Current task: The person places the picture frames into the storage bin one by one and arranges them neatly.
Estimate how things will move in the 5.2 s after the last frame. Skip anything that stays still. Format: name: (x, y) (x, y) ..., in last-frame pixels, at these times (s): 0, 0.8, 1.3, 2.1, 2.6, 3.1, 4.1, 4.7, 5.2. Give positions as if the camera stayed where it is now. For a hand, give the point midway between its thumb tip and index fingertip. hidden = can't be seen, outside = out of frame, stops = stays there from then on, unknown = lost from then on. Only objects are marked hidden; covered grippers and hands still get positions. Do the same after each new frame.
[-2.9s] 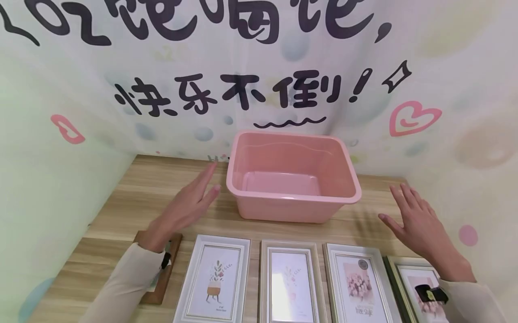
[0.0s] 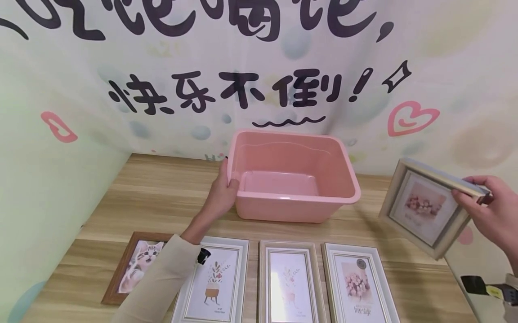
blue-edged champagne frame with bouquet picture: (426, 207) (419, 138) (367, 141) (331, 165) (328, 170) (326, 169) (331, 173) stops
white frame with bouquet picture: (358, 285) (358, 285) (358, 285) (358, 285) (358, 285) (358, 285) (357, 283) (359, 283) (370, 271)
right hand: (460, 186) (489, 121) (409, 125) (346, 150) (344, 163) (342, 158) (360, 247) (362, 252) (383, 235)

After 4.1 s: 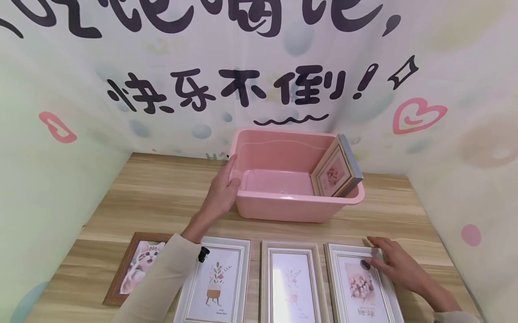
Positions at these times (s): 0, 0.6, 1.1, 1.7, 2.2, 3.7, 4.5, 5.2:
white frame with bouquet picture: (361, 285) (363, 285) (375, 274) (379, 261) (382, 257) (363, 144) (326, 157) (317, 167)
right hand: (364, 247) (366, 253) (388, 236) (397, 229) (403, 230) (404, 132) (338, 144) (319, 160)

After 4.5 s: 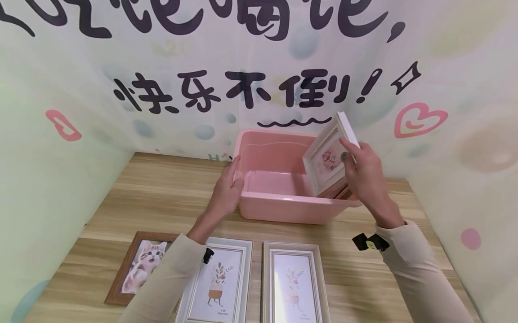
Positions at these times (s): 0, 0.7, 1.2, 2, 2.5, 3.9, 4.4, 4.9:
white frame with bouquet picture: (330, 159) (321, 169) (320, 170) (328, 172) stops
right hand: (341, 146) (322, 162) (324, 163) (335, 161) (337, 178) (299, 246) (298, 251) (299, 247)

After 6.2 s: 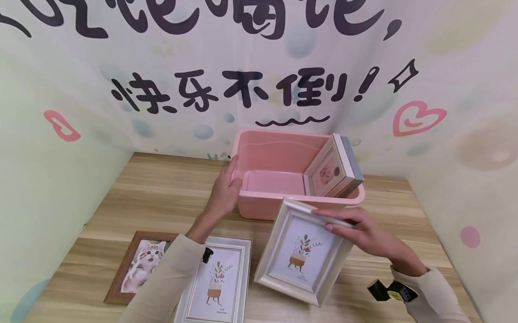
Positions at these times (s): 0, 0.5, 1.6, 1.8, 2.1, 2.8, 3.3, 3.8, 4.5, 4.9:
beige frame with plant illustration: (303, 252) (319, 213) (338, 148) (339, 141) (337, 138) (327, 155) (322, 161) (313, 166) (308, 168) (309, 170)
right hand: (320, 221) (346, 190) (375, 131) (375, 127) (372, 126) (348, 139) (337, 146) (320, 155) (310, 158) (315, 158)

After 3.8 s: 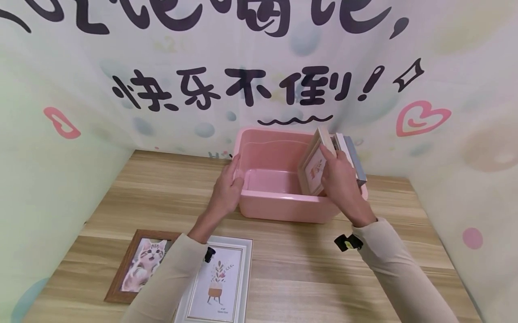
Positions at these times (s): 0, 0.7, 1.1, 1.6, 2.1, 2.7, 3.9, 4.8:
right hand: (323, 155) (313, 157) (317, 158) (327, 159) (321, 159) (299, 181) (232, 242) (236, 241)

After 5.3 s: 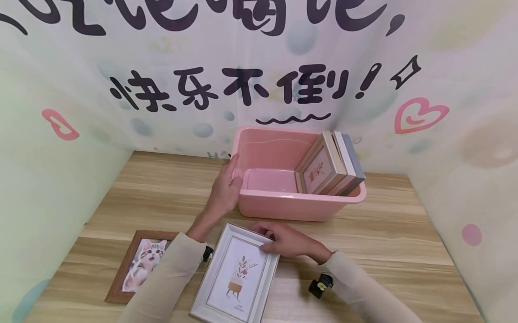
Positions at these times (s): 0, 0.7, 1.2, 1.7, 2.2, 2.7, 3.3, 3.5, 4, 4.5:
white frame with plant illustration: (238, 276) (262, 265) (277, 254) (298, 226) (313, 204) (323, 183) (333, 148) (335, 141) (328, 140) (318, 147)
right hand: (253, 240) (277, 231) (287, 221) (314, 204) (335, 177) (351, 155) (366, 126) (367, 119) (351, 120) (335, 127)

